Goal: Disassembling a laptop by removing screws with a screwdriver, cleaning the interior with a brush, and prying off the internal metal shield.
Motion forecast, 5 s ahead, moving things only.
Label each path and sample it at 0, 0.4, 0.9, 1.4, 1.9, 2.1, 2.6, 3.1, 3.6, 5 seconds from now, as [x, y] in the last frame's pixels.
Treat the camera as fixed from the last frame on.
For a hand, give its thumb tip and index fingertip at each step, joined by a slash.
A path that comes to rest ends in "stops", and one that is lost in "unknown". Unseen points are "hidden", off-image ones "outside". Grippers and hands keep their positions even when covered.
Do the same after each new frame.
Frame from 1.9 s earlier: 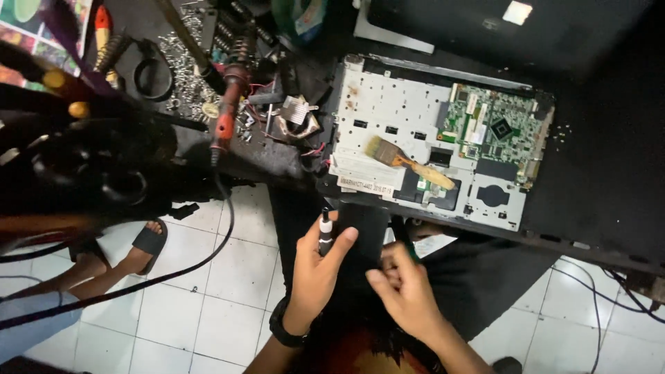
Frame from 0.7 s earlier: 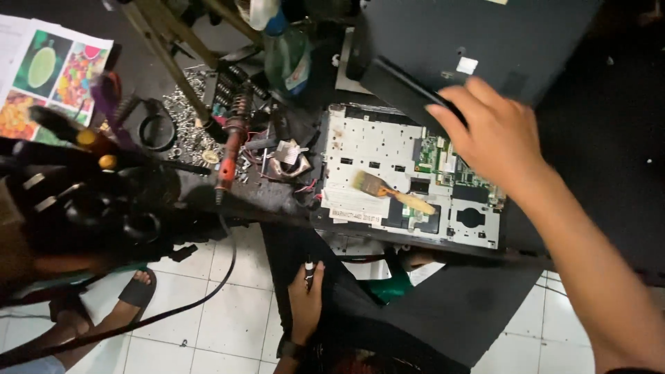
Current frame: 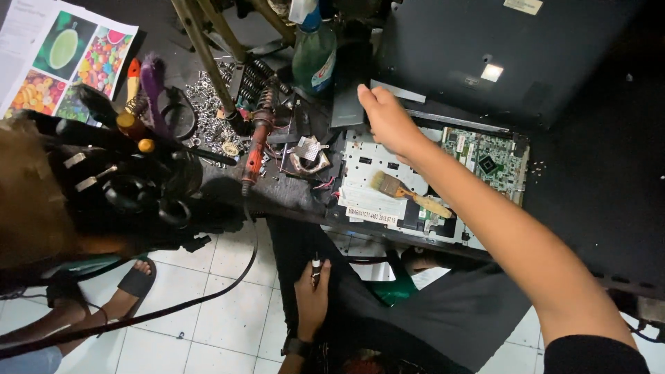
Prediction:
flat dark gray rectangular case: [351, 83] [351, 92] [350, 100] stops
black and white screwdriver: [316, 271] [316, 271] [376, 288] [430, 295] [430, 299] [431, 303] [464, 287] [630, 137] [604, 125] [579, 122]
left hand: [328, 265]/[330, 273] [328, 264]/[334, 266] [385, 288]/[392, 283] [439, 306]/[439, 292] [440, 312]/[444, 296] [440, 311]/[443, 305] [461, 263]/[462, 266] [309, 281]/[308, 280] [307, 279]/[304, 274] [306, 280]/[304, 276]
right hand: [361, 86]/[367, 109] [354, 114]/[370, 108] [458, 287]/[453, 288] [470, 294]/[461, 284] [470, 312]/[466, 297] [467, 309]/[468, 294] [467, 297]/[468, 290] [612, 133]/outside [581, 125]/[645, 109] [541, 129]/[610, 102]

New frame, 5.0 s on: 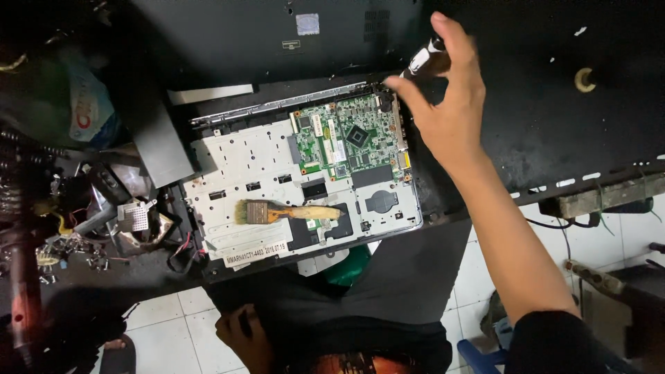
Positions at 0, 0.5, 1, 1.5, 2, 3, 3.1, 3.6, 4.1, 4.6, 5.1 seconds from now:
black and white screwdriver: [421, 59] [417, 63] [420, 63] [420, 64] [425, 60] [429, 62] [427, 61] [428, 60] [432, 60] [435, 59] [489, 115]
left hand: [251, 312]/[249, 306] [251, 310]/[248, 307] [252, 315]/[250, 306] [251, 312]/[249, 307] [251, 310]/[249, 306] [251, 310]/[249, 306] [251, 310]/[250, 306] [250, 310]/[249, 305] [250, 309]/[249, 304] [249, 309]/[248, 307] [257, 304]/[263, 294]
right hand: [390, 78]/[439, 24] [394, 78]/[430, 25] [396, 86]/[436, 27] [395, 89]/[436, 26] [397, 83]/[443, 20] [394, 87]/[445, 23] [410, 83]/[441, 19] [407, 84]/[439, 17] [412, 85]/[452, 16] [404, 81]/[458, 18] [441, 130]/[549, 72]

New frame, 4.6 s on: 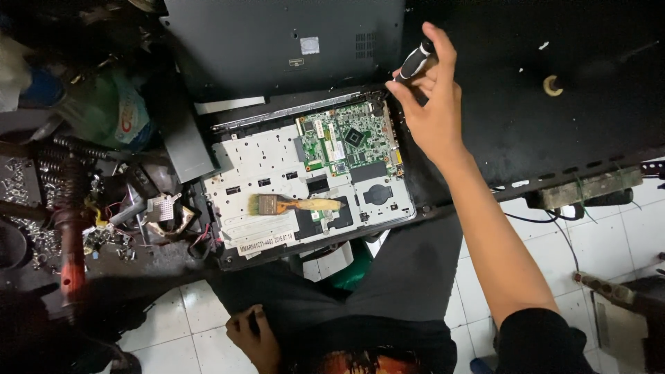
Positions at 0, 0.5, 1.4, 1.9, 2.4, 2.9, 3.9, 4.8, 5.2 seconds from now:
black and white screwdriver: [412, 63] [456, 102] [505, 198] [476, 233] [467, 224] [436, 259] [412, 272] stops
left hand: [258, 309]/[257, 308] [267, 296]/[272, 288] [405, 204]/[406, 205] [402, 116]/[397, 115] [398, 110]/[398, 112] [340, 176]/[331, 126] [319, 170]/[323, 137] [303, 164]/[316, 139] [312, 146]/[326, 140]
right hand: [390, 83]/[426, 29] [419, 116]/[499, 65] [470, 209]/[555, 176] [454, 238]/[510, 215] [445, 230]/[502, 203] [423, 255]/[427, 231] [398, 269]/[405, 253] stops

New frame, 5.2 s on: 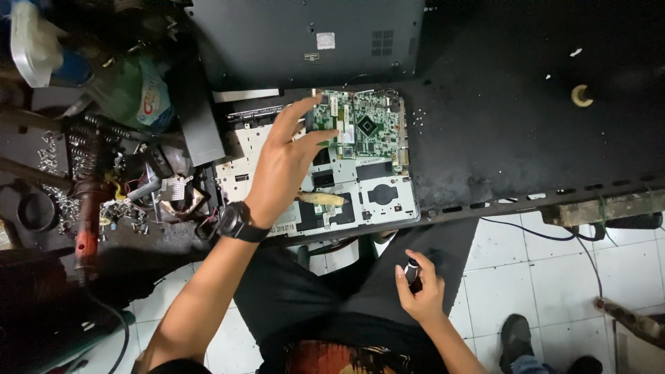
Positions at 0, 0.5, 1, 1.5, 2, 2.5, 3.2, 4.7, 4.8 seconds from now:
black and white screwdriver: [412, 271] [411, 271] [411, 271] [411, 270] [411, 270] [415, 270] [422, 53] [407, 61] [413, 60]
green laptop motherboard with black backing: [361, 126] [358, 72] [342, 56] [340, 55] stops
left hand: [321, 140]/[336, 135] [312, 76]/[310, 69] [301, 60]/[291, 52] [302, 62]/[293, 45] [298, 63]/[293, 40] [300, 190]/[307, 174] [264, 302]/[245, 299] stops
right hand: [398, 269]/[408, 254] [398, 270]/[407, 254] [398, 269]/[408, 253] [398, 269]/[408, 253] [397, 268]/[409, 253] [402, 282]/[426, 243] [410, 61]/[441, 14] [392, 74]/[408, 37] [391, 74]/[418, 34]

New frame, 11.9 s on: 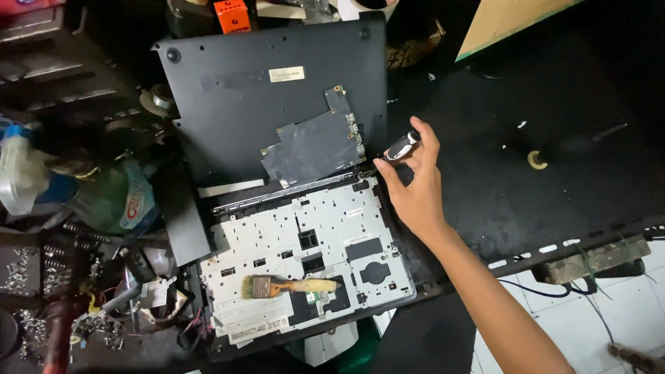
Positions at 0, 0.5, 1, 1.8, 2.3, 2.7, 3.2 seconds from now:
black and white screwdriver: [400, 148] [379, 152] [419, 149] [513, 231] [515, 250] [507, 252] [408, 287]
right hand: [381, 162]/[416, 121] [368, 169]/[378, 123] [395, 165]/[443, 119] [482, 245]/[549, 197] [489, 261]/[547, 227] [490, 259]/[537, 226] [401, 296]/[404, 244]

